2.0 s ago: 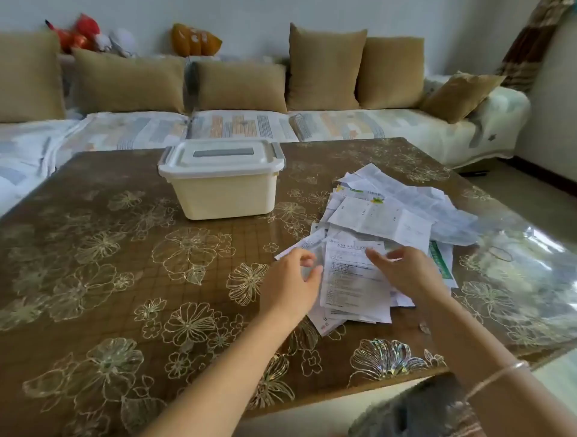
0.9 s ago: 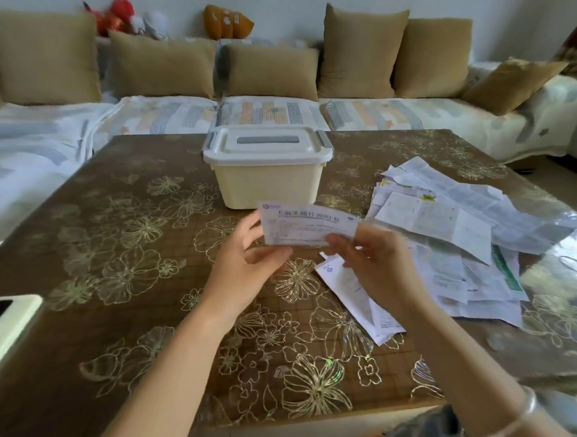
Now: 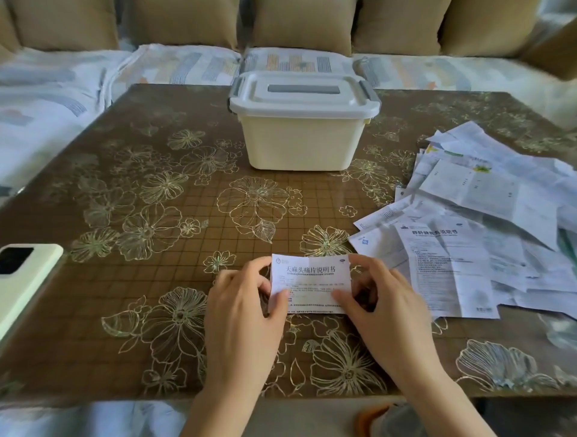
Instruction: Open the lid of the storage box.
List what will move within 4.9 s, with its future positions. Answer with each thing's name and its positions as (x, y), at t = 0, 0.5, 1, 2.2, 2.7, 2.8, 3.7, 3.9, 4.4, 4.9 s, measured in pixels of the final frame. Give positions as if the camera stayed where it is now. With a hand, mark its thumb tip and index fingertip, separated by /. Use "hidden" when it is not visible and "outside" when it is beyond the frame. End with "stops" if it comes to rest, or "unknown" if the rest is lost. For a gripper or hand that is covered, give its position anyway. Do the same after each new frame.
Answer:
cream plastic storage box: (302, 141) (302, 141) (302, 141) (302, 141) (302, 141) (302, 141) (302, 141) (302, 141) (314, 163) (306, 177)
white box lid with grey handle: (304, 92) (304, 92) (304, 92) (304, 92) (304, 92) (304, 92) (304, 92) (304, 92) (318, 110) (310, 122)
white leaflet with round logo: (310, 284) (311, 286) (314, 285) (309, 293) (308, 295) (310, 295) (248, 140) (201, 92) (227, 134) hidden
left hand: (285, 291)/(273, 260) (283, 294)/(292, 279) (314, 298)/(295, 278) (293, 292)/(284, 264) (291, 297)/(290, 285) (291, 297)/(289, 284) (221, 143)/(238, 137) (193, 98)/(199, 106) (252, 88)/(229, 124) (217, 118)/(220, 150)
right hand: (332, 292)/(345, 257) (331, 291)/(329, 279) (313, 291)/(341, 263) (325, 284)/(328, 261) (321, 283)/(328, 259) (317, 282)/(332, 260) (351, 130)/(363, 126) (362, 84)/(379, 103) (383, 113)/(390, 120) (404, 124)/(395, 125)

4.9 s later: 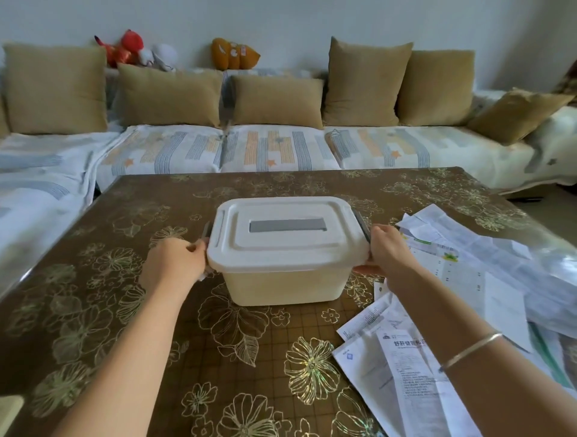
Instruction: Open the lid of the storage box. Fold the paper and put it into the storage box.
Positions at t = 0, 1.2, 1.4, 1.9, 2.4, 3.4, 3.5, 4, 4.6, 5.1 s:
cream plastic storage box: (287, 284) (293, 261) stops
white box lid with grey handle: (288, 231) (124, 199) (167, 276) (171, 310) stops
white leaflet with round logo: hidden hidden hidden (157, 247) (261, 224) (259, 257) (261, 256) (261, 256) (261, 256) hidden
white leaflet with bold title: (426, 378) (426, 378) (426, 378) (426, 378) (426, 378) (426, 378) (426, 378) (426, 378) (427, 391) (326, 418)
left hand: (198, 234)/(201, 263) (106, 212)/(92, 227) (137, 272)/(126, 287) (143, 252)/(155, 232) (219, 220)/(228, 215) (202, 221)/(214, 212) (202, 224)/(214, 214) (301, 280)/(310, 276) (401, 373)/(390, 355) outside
right hand: (373, 230)/(366, 226) (295, 265)/(300, 241) (296, 268)/(294, 255) (307, 273)/(300, 266) (276, 222)/(277, 224) (258, 246)/(260, 234) (259, 237)/(262, 227) (390, 308)/(391, 311) (454, 369)/(466, 350) (353, 427)/(352, 418)

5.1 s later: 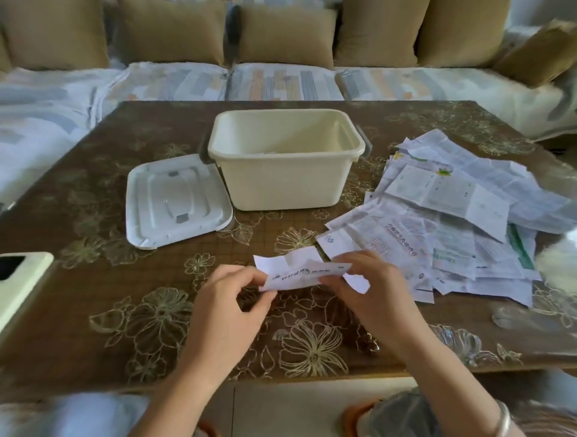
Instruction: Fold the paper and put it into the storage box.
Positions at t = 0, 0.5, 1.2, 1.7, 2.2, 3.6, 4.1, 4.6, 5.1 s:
white leaflet with bold title: (302, 271) (289, 286) (288, 290) (290, 289) (286, 286) (265, 289) (285, 105) (254, 164) (250, 170)
left hand: (271, 296)/(272, 285) (261, 296)/(249, 301) (258, 302)/(268, 273) (289, 301)/(277, 271) (289, 305)/(278, 271) (257, 302)/(260, 282) (200, 141)/(210, 144) (216, 125)/(226, 130) (218, 132)/(229, 134)
right hand: (324, 278)/(325, 274) (305, 288)/(309, 267) (300, 289)/(313, 262) (285, 282)/(320, 274) (289, 263)/(302, 253) (266, 285)/(276, 285) (301, 104)/(304, 104) (255, 156)/(257, 153) (249, 167)/(255, 153)

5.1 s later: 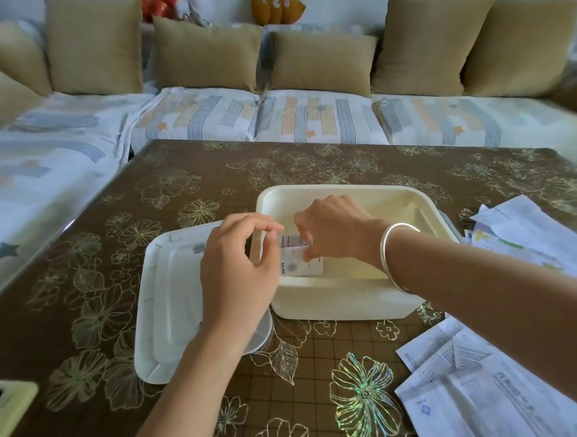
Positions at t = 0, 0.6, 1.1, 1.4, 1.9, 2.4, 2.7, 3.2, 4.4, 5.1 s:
white leaflet with blue logo: (482, 396) (482, 396) (482, 396) (471, 430) outside outside outside outside outside outside
left hand: (269, 230)/(282, 229) (283, 227)/(295, 225) (443, 423)/(455, 421) outside outside/(420, 426) outside outside outside outside outside
right hand: (298, 252)/(305, 231) (314, 222)/(326, 216) (525, 401)/(527, 398) outside/(533, 404) outside outside outside outside outside outside

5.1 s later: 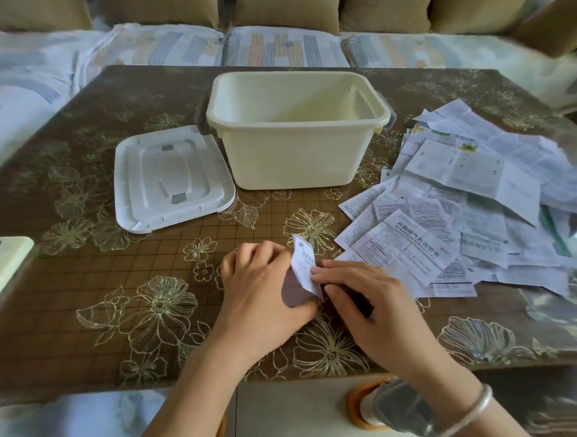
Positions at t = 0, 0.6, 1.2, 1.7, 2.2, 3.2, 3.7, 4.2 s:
white leaflet with blue logo: (304, 268) (295, 278) (295, 272) (290, 70) (267, 97) (260, 140) (263, 126) (263, 126)
left hand: (326, 297)/(301, 263) (299, 294)/(291, 255) (298, 289)/(280, 242) (220, 111)/(230, 103) (209, 83)/(219, 81) (206, 92)/(220, 85) (207, 90)/(216, 76) (381, 236)/(378, 219)
right hand: (327, 284)/(312, 277) (317, 287)/(306, 285) (303, 269)/(307, 272) (307, 68)/(305, 67) (269, 91)/(268, 90) (253, 135)/(261, 124) (280, 74)/(281, 78) (439, 227)/(439, 221)

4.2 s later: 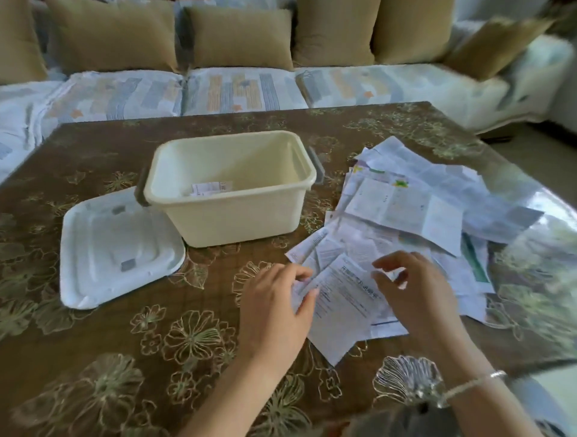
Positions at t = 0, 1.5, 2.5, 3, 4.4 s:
white leaflet with dense print: (341, 306) (266, 346) (268, 341) (248, 342) (207, 156)
left hand: (319, 288)/(315, 272) (243, 355)/(237, 352) (263, 364)/(256, 329) (265, 357)/(251, 336) (124, 177)/(145, 178)
right hand: (372, 271)/(372, 265) (280, 352)/(289, 324) (273, 338)/(285, 323) (262, 344)/(252, 345) (209, 152)/(211, 146)

